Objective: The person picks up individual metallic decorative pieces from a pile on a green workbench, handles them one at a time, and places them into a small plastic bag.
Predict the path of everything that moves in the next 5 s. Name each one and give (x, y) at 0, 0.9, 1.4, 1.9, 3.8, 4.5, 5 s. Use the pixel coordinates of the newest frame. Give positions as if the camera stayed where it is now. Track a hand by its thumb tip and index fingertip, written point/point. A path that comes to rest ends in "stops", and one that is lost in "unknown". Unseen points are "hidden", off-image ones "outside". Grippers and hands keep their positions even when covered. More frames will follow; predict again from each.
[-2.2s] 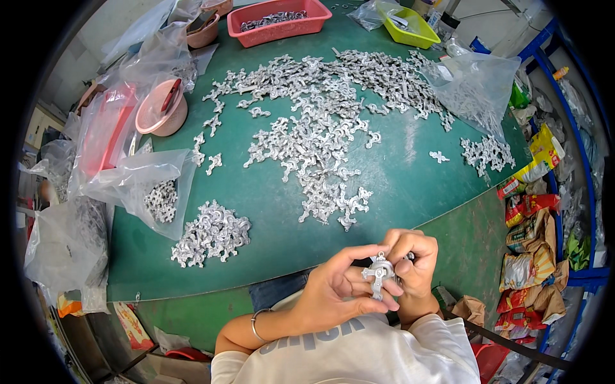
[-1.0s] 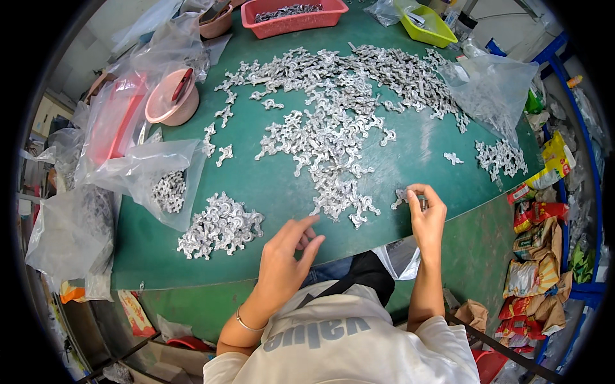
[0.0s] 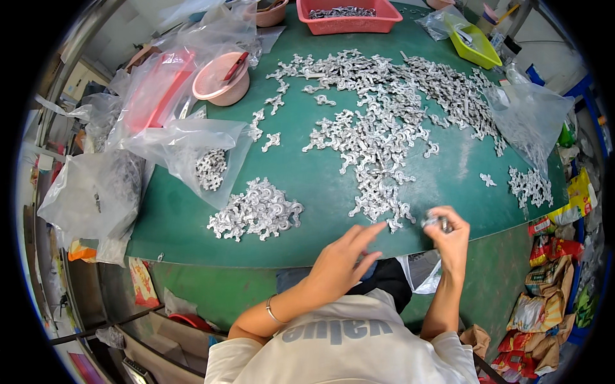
silver metal ornament: (431, 222) (398, 252) (398, 256) (402, 259) hidden hidden hidden
silver metal ornament: (405, 212) (405, 212) (405, 212) (405, 212) (409, 208) (391, 237) (394, 239)
handful of silver metal ornaments: (446, 226) (428, 258) (435, 260) (426, 259) (422, 219) (411, 260) (410, 266)
left hand: (376, 256)/(382, 234) (380, 258)/(385, 245) (378, 270)/(383, 253) (386, 279)/(390, 255) (350, 220)/(354, 200) (378, 234)/(385, 225) (379, 234)/(379, 240)
right hand: (422, 229)/(429, 217) (414, 242)/(408, 247) (410, 255)/(411, 248) (422, 246)/(410, 243) (404, 217)/(415, 205) (409, 232)/(393, 238) (408, 238)/(396, 253)

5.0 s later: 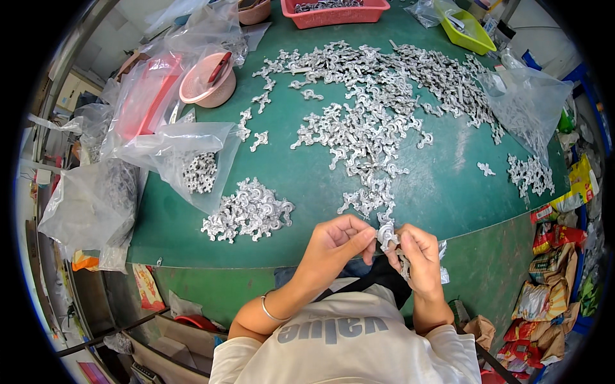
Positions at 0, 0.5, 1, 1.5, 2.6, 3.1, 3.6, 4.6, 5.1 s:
silver metal ornament: (385, 217) (385, 217) (385, 217) (380, 220) (383, 241) (385, 242) (386, 240) (432, 258) (434, 260)
handful of silver metal ornaments: (404, 263) (403, 266) (412, 213) (413, 233) (401, 258) (402, 259) (402, 259) (435, 274) (435, 276)
left hand: (368, 231)/(370, 238) (367, 233)/(370, 237) (254, 204)/(249, 197) (347, 235)/(351, 209) (359, 240)/(365, 247) (358, 242)/(368, 247) (362, 244)/(370, 246) (403, 263)/(414, 262) (403, 271)/(416, 262)
right hand: (401, 234)/(388, 250) (399, 239)/(389, 254) (397, 208)/(404, 195) (397, 219)/(391, 226) (398, 225)/(390, 247) (402, 226)/(391, 247) (402, 227)/(392, 241) (447, 236)/(438, 255) (450, 236)/(439, 255)

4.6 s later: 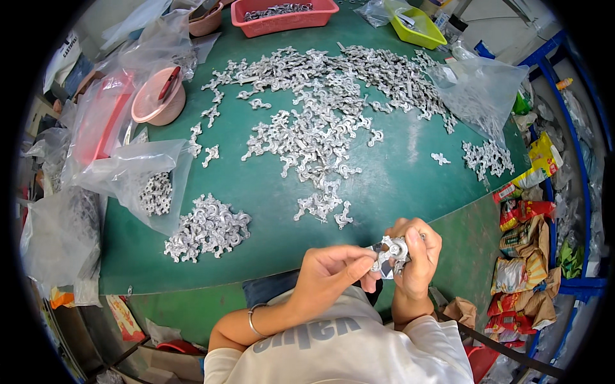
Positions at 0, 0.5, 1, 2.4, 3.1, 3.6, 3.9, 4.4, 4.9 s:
silver metal ornament: (392, 252) (394, 254) (394, 256) (378, 243) (378, 244) (380, 243) (380, 244) (381, 245) (380, 252)
handful of silver metal ornaments: (400, 267) (400, 269) (400, 269) (405, 252) stops
left hand: (365, 260)/(377, 259) (367, 268)/(379, 258) (367, 271)/(380, 259) (359, 266)/(364, 241) (359, 268)/(361, 240) (357, 267)/(364, 243) (359, 267)/(365, 245) (355, 264)/(365, 247) (360, 276)/(363, 254)
right hand: (406, 229)/(400, 248) (409, 229)/(400, 248) (409, 234)/(401, 250) (397, 235)/(383, 229) (395, 234)/(384, 225) (397, 234)/(387, 226) (397, 235)/(387, 227) (397, 237)/(388, 230) (397, 243)/(386, 231)

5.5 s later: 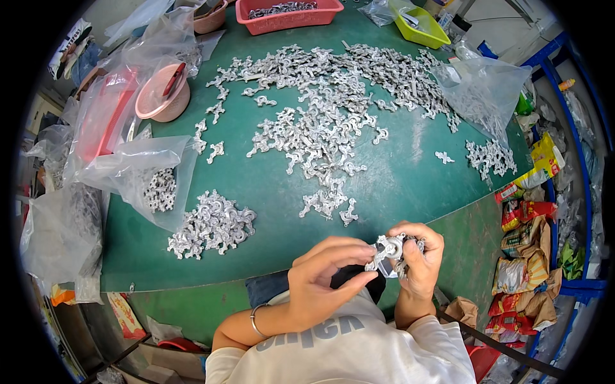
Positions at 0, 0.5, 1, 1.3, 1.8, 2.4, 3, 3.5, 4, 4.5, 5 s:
silver metal ornament: (388, 250) (389, 251) (389, 251) (388, 251) (387, 250) (384, 245) (372, 226) (376, 225) (385, 212) (378, 219) (382, 236)
handful of silver metal ornaments: (412, 252) (413, 252) (414, 253) (412, 250) (410, 250) (395, 261) (394, 239) (399, 222) (416, 209) (405, 219) (398, 237)
left hand: (370, 278)/(370, 249) (372, 280)/(370, 245) (373, 279)/(372, 246) (373, 280)/(373, 248) (371, 280)/(371, 249) (353, 247)/(364, 254) (359, 242)/(356, 225) (364, 236)/(366, 228) (362, 237)/(363, 224) (368, 234)/(366, 219) (375, 243)/(376, 260)
right hand: (404, 242)/(389, 231) (406, 240)/(389, 232) (409, 245)/(390, 234) (407, 243)/(390, 234) (405, 240)/(388, 232) (403, 229)/(395, 242) (387, 214)/(375, 212) (381, 214)/(381, 213) (403, 203)/(408, 196) (386, 217)/(393, 216) (390, 224)/(386, 242)

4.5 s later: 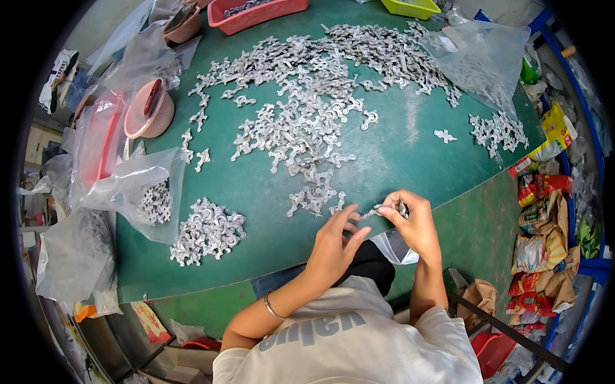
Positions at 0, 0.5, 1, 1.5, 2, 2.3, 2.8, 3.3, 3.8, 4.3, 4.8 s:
silver metal ornament: (374, 211) (375, 232) (370, 240) (366, 222) (358, 217) (364, 220) (419, 172) (499, 156) (515, 134) hidden hidden
handful of silver metal ornaments: (403, 209) (394, 231) (383, 257) (386, 231) (379, 231) (387, 223) (444, 185) (501, 172) (490, 166) (475, 157) (453, 146)
left hand: (362, 229)/(359, 212) (364, 241)/(369, 258) (357, 245)/(356, 267) (352, 227)/(363, 246) (354, 229)/(365, 243) (355, 230)/(366, 240) (343, 229)/(349, 223) (396, 220)/(401, 207) (407, 213)/(409, 191) (412, 218)/(407, 186) (421, 214)/(420, 185)
right hand: (382, 209)/(390, 207) (382, 218)/(380, 238) (378, 222)/(371, 255) (393, 197)/(371, 210) (373, 207)/(357, 205) (370, 210)/(363, 210) (428, 175)/(428, 168) (502, 156)/(501, 155) (515, 131)/(514, 130) (509, 100)/(509, 101) (437, 147)/(434, 136)

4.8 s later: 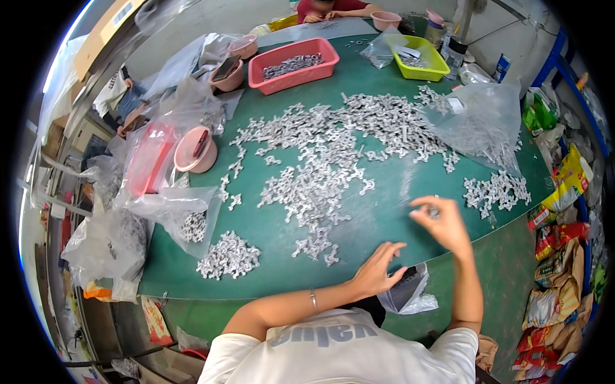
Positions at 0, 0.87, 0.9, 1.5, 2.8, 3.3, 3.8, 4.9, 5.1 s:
silver metal ornament: (332, 256) (350, 252) (349, 253) (343, 274) hidden hidden hidden hidden hidden
silver metal ornament: hidden hidden hidden hidden (339, 254) (327, 276) (328, 281) (328, 287) (328, 287)
handful of silver metal ornaments: (433, 212) (377, 259) (374, 261) (368, 285) (356, 265) (355, 284) (357, 288) stops
left hand: (403, 268)/(404, 244) (333, 269)/(330, 243) (331, 269)/(329, 245) (326, 279)/(326, 265) (269, 259)/(263, 248) (314, 281)/(318, 269) (311, 291)/(315, 275) (315, 304)/(315, 287) (315, 303)/(315, 286)
right hand: (418, 212)/(417, 203) (357, 256)/(358, 247) (355, 257)/(356, 248) (348, 280)/(351, 268) (345, 258)/(348, 252) (339, 276)/(337, 270) (342, 277)/(338, 271) (340, 279)/(334, 273) (340, 279)/(333, 273)

